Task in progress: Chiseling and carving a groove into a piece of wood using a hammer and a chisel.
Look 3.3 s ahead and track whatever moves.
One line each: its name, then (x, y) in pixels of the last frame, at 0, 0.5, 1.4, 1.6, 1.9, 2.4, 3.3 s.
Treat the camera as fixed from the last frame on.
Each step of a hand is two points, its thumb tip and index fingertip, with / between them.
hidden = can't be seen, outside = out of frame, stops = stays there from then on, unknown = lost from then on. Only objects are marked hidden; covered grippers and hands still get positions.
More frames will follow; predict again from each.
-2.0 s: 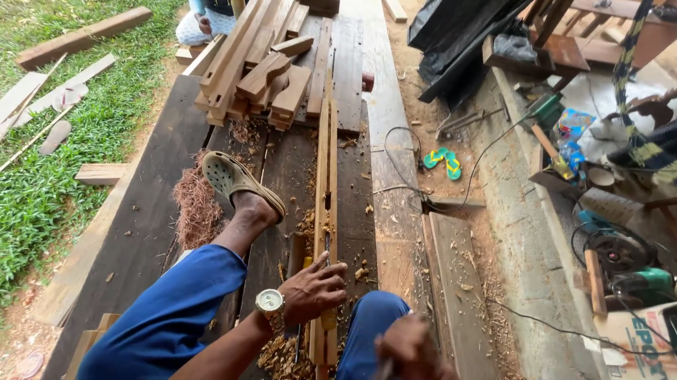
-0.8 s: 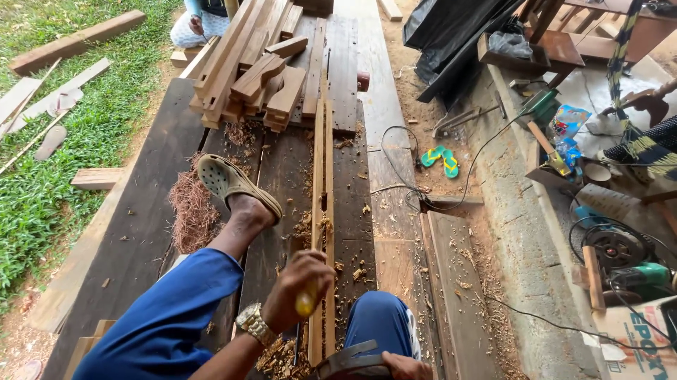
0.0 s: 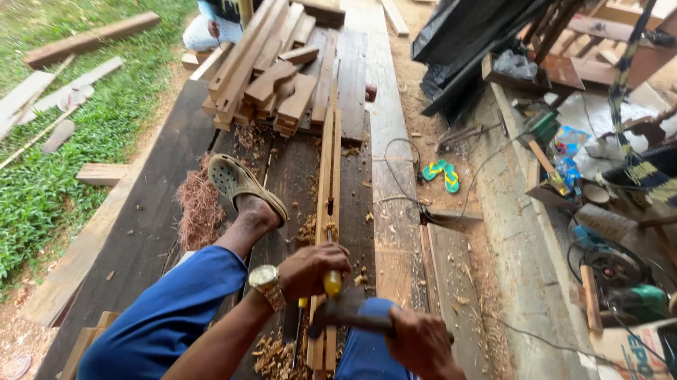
yellow-handled chisel: (332, 272) (327, 275) (331, 264) (333, 186) (286, 196) (326, 268) (326, 268)
claw hammer: (362, 320) (377, 369) (350, 360) (345, 363) (344, 356) (349, 342) (358, 311)
left hand: (330, 285)/(347, 272) (334, 294)/(347, 284) (341, 266)/(350, 260) (354, 185)/(348, 185) (302, 181)/(304, 177) (334, 289)/(341, 277) (332, 285)/(343, 271)
right hand: (389, 322)/(398, 324) (374, 341)/(388, 347) (376, 356)/(390, 355) (374, 361)/(384, 362) (377, 361)/(382, 362) (360, 355)/(384, 368) (386, 319)/(390, 318)

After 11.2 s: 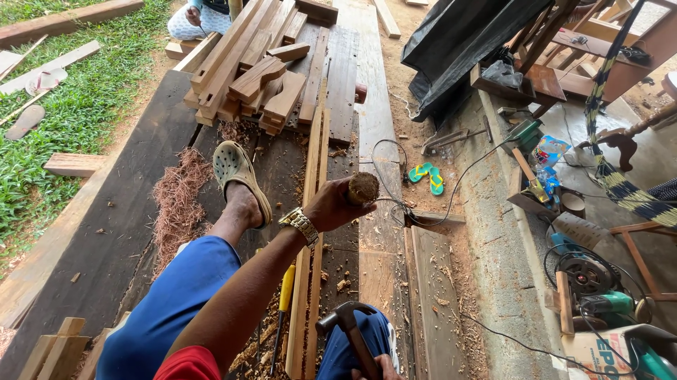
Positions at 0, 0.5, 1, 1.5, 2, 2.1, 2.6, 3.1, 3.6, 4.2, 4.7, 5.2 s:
claw hammer: hidden hidden (374, 325) (440, 239) (392, 207) (405, 195) (382, 200) (372, 202) (371, 207) (370, 198) (375, 218) (413, 260)
wooden-handled chisel: (360, 191) (357, 185) (360, 184) (364, 185) (352, 193) (354, 188) (345, 194) (339, 197) (340, 201) (336, 198) (337, 225) (351, 183)
left hand: (375, 208)/(369, 191) (372, 203)/(363, 189) (372, 201)/(365, 189) (372, 201)/(369, 189) (363, 205)/(356, 198) (363, 204)/(353, 197) (358, 204)/(353, 195) (345, 187)/(346, 188) (338, 181)/(345, 186) (336, 179)/(347, 187) (333, 206)/(332, 226) (367, 197)/(344, 204)

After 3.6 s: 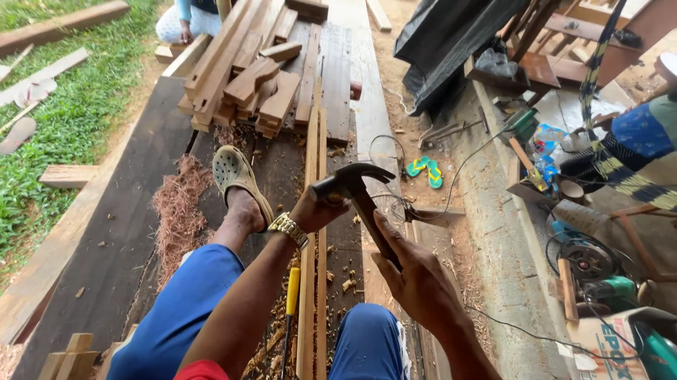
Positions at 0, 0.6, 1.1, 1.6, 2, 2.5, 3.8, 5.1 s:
claw hammer: (361, 202) (358, 193) (365, 212) (405, 253) (414, 249) (424, 246) (444, 208) (366, 208)
wooden-handled chisel: (332, 197) (329, 195) (330, 222) (342, 179) (344, 182) (348, 182) (351, 189) (338, 200)
left hand: (329, 178)/(337, 182) (327, 176)/(338, 183) (325, 204)/(325, 223) (358, 193)/(336, 200) (354, 187)/(342, 188) (363, 196)/(357, 190) (360, 206)/(357, 197) (344, 191)/(346, 194)
right hand: (373, 257)/(380, 208) (375, 254)/(383, 203) (372, 270)/(385, 224) (402, 306)/(423, 265) (407, 308)/(431, 269) (411, 301)/(442, 264) (424, 268)/(457, 226) (381, 267)/(386, 218)

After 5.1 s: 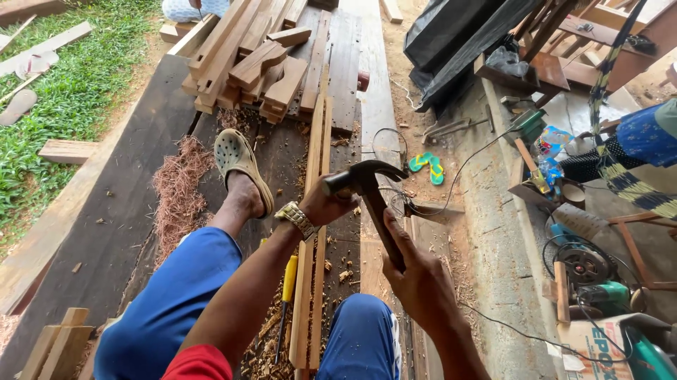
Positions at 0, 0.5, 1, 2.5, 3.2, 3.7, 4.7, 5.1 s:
claw hammer: (373, 201) (403, 176) (394, 184) (411, 242) (425, 237) (387, 218) (370, 214) (424, 193)
wooden-handled chisel: (344, 191) (342, 184) (336, 185) (351, 192) (357, 190) (353, 191) (336, 205) (327, 197)
left hand: (350, 182)/(352, 185) (339, 175)/(348, 179) (339, 174)/(343, 175) (364, 211)/(356, 202) (369, 208)/(362, 198) (349, 186)/(362, 185) (337, 189)/(342, 196) (339, 201)/(342, 197)
right hand: (385, 261)/(393, 211) (402, 245)/(418, 202) (391, 247)/(413, 204) (398, 300)/(427, 260) (406, 291)/(442, 256) (387, 279)/(407, 230) (379, 272)/(391, 224) (398, 260)/(433, 224)

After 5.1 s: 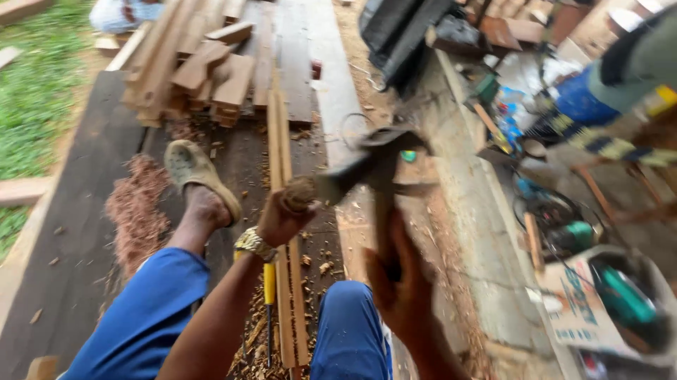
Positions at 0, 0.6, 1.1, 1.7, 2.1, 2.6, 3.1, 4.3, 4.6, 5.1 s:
claw hammer: (383, 182) (332, 204) (350, 196) (356, 291) (358, 304) (356, 307) (364, 307) (392, 270) (445, 218) (387, 194)
wooden-handled chisel: (297, 197) (283, 202) (282, 197) (284, 193) (303, 192) (324, 192) (326, 182) (327, 194) (329, 197) (319, 199)
left hand: (310, 200)/(313, 195) (304, 211)/(298, 194) (306, 209)/(301, 202) (313, 202)/(306, 200) (325, 202)/(321, 200) (331, 200)/(330, 196) (346, 198)/(336, 197) (343, 211)/(332, 205) (341, 215)/(340, 207) (331, 207)/(331, 198)
right hand: (368, 252)/(395, 212) (335, 271)/(356, 235) (345, 265)/(388, 220) (352, 322)/(367, 322) (353, 339)/(365, 340) (351, 340)/(374, 330) (354, 343)/(379, 330) (373, 312)/(385, 310) (404, 250)/(419, 245) (382, 250)/(409, 242)

